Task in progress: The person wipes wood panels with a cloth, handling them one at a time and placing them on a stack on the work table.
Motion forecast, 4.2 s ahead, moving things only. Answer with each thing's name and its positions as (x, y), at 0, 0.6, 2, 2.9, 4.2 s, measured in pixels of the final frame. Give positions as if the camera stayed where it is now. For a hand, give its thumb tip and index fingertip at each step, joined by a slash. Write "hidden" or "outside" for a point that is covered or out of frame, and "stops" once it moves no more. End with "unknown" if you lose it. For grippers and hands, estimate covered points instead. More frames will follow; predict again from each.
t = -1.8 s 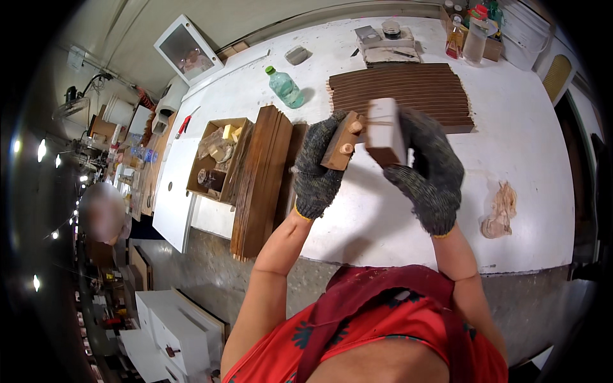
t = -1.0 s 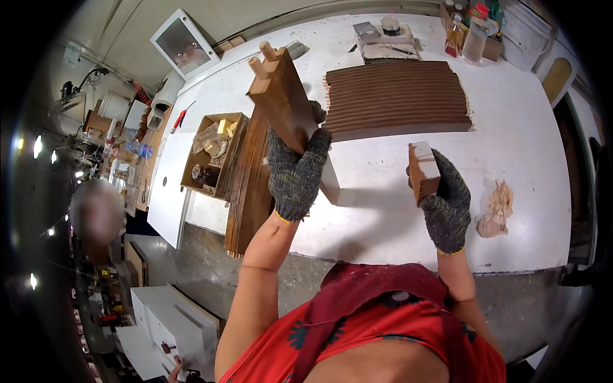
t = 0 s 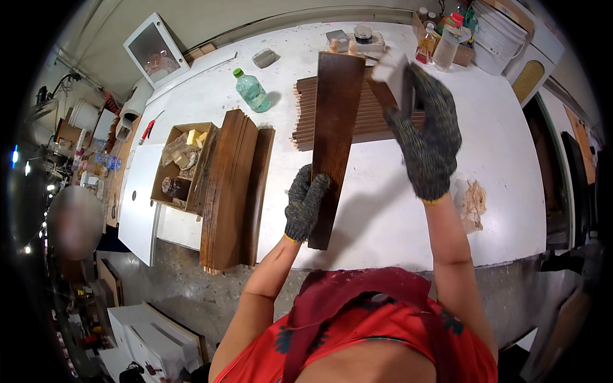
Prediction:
sanding block with white paper: (391, 82) (329, 214) (316, 199) (385, 220) (364, 233)
brown wood panel with dowels: (332, 148) (289, 144) (302, 158) (325, 162) (344, 167)
left hand: (323, 176)/(324, 169) (275, 145)/(278, 130) (287, 132)/(307, 136) (306, 128)/(310, 126) (340, 178)/(360, 177)
right hand: (386, 112)/(410, 74) (344, 227)/(332, 207) (326, 216)/(316, 184) (367, 237)/(366, 222) (373, 246)/(358, 231)

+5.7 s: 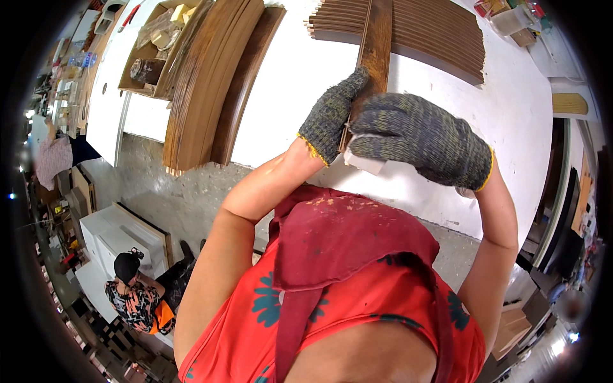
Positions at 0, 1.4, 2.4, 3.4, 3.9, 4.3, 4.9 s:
sanding block with white paper: (366, 158) (423, 166) (344, 140) (331, 142) (385, 155) (401, 158) (364, 106)
brown wood panel with dowels: (374, 62) (375, 75) (347, 51) (348, 48) (332, 61) (332, 64) (339, 67)
left hand: (366, 88)/(375, 81) (363, 74)/(379, 83) (332, 87)/(348, 72) (348, 98)/(353, 63) (310, 54)/(361, 63) (308, 61)/(351, 65) (318, 69)/(345, 74)
right hand: (400, 144)/(361, 144) (423, 183)/(433, 152) (386, 134)/(342, 127) (366, 136)/(324, 126) (407, 159)/(384, 142) (404, 176)/(406, 143) (369, 123)/(366, 94)

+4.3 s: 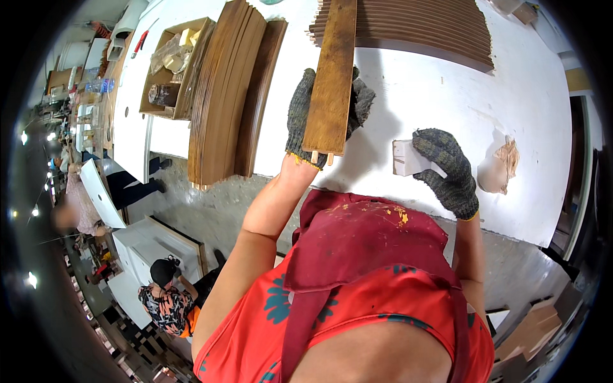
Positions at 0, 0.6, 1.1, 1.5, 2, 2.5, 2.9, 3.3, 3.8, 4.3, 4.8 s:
sanding block with white paper: (413, 158) (370, 110) (362, 170) (415, 141) (409, 155) (394, 116) (499, 8) (456, 104) (445, 131) stops
brown wood panel with dowels: (334, 72) (341, 74) (339, 77) (340, 72) (341, 65) (373, 68) (393, 75) (343, 112) (309, 97) (268, 85) (269, 85)
left hand: (310, 72)/(353, 71) (320, 78)/(349, 79) (320, 83)/(347, 85) (319, 80)/(354, 82) (325, 116)/(348, 118) (329, 181)/(348, 169) (326, 202)/(350, 179) (323, 185)/(327, 136) (296, 177)/(284, 140) (277, 146)/(258, 120) (276, 143)/(260, 123)
right hand: (418, 176)/(416, 142) (377, 126)/(370, 98) (378, 180)/(363, 149) (415, 165)/(420, 128) (413, 174)/(416, 143) (400, 138)/(400, 109) (496, 34)/(507, 9) (463, 114)/(461, 98) (454, 138)/(436, 124) stops

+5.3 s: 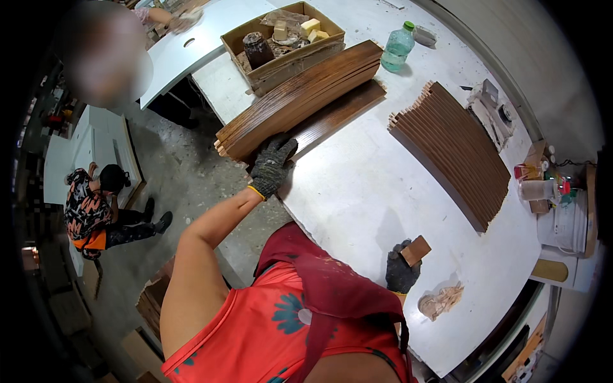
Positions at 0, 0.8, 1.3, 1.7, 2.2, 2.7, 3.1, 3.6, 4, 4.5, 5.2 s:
sanding block with white paper: (415, 251) (413, 249) (417, 249) (419, 246) (424, 246) (430, 248) (420, 245) hidden hidden hidden hidden
brown wood panel with dowels: (330, 120) (329, 117) (310, 126) stops
left hand: (290, 163)/(294, 143) (295, 153)/(301, 137) (310, 183)/(311, 167) (311, 174)/(311, 160) (313, 177)/(315, 167) (319, 182)/(323, 175) (324, 182)/(327, 177) (322, 181)/(322, 178) (321, 176)/(320, 175) stops
right hand: (419, 261)/(415, 241) (419, 260)/(412, 241) (420, 257)/(416, 239) (422, 254)/(414, 238) (428, 253)/(422, 235) (425, 253)/(425, 241) (425, 248)/(420, 239) (367, 194)/(359, 184) (333, 168)/(323, 161) (327, 158)/(316, 153) (338, 158)/(325, 153)

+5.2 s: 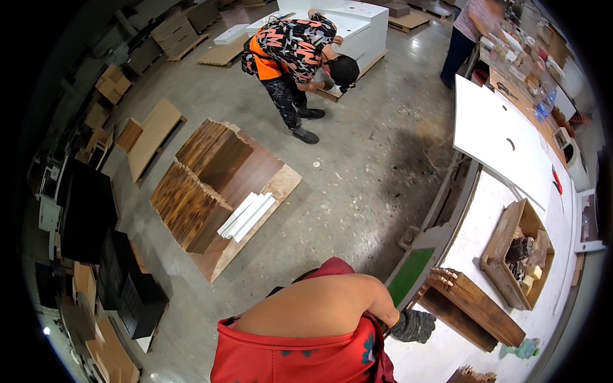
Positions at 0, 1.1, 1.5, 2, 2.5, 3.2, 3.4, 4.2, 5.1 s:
brown wood panel with dowels: outside outside outside outside outside outside outside outside (417, 374)
left hand: (423, 342)/(422, 340) (416, 329)/(420, 331) outside outside outside (399, 381)/(426, 379) (393, 382)/(427, 375) outside/(399, 377) (374, 370)/(402, 368)
right hand: (437, 345)/(439, 333) outside outside outside outside outside outside outside outside

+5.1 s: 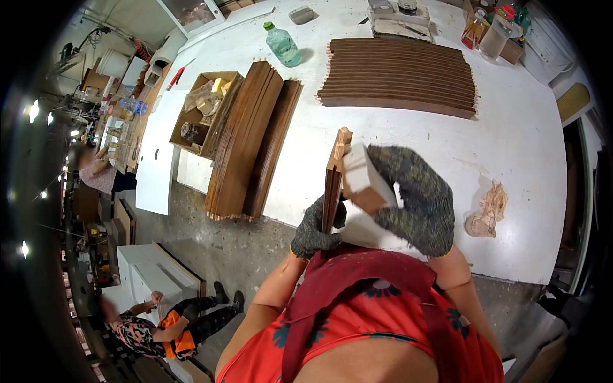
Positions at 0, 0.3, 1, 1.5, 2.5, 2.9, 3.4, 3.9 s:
sanding block with white paper: (367, 179) (401, 191) (433, 104) (413, 64) (433, 94) (413, 54) (358, 159) (447, 116)
brown wood panel with dowels: (333, 184) (336, 175) (336, 117) (355, 111) (341, 105) (362, 108) (364, 89) (383, 134)
left hand: (342, 237)/(344, 197) (340, 228)/(342, 182) (346, 167)/(329, 151) (351, 174)/(338, 139) (344, 173)/(332, 137) (352, 175)/(344, 140) (350, 175)/(335, 138) (354, 178)/(351, 145)
right hand: (369, 214)/(374, 158) (411, 232)/(402, 170) (438, 135)/(445, 84) (404, 99)/(431, 51) (419, 147)/(434, 76) (409, 77)/(425, 38) (371, 199)/(379, 113) (467, 135)/(438, 96)

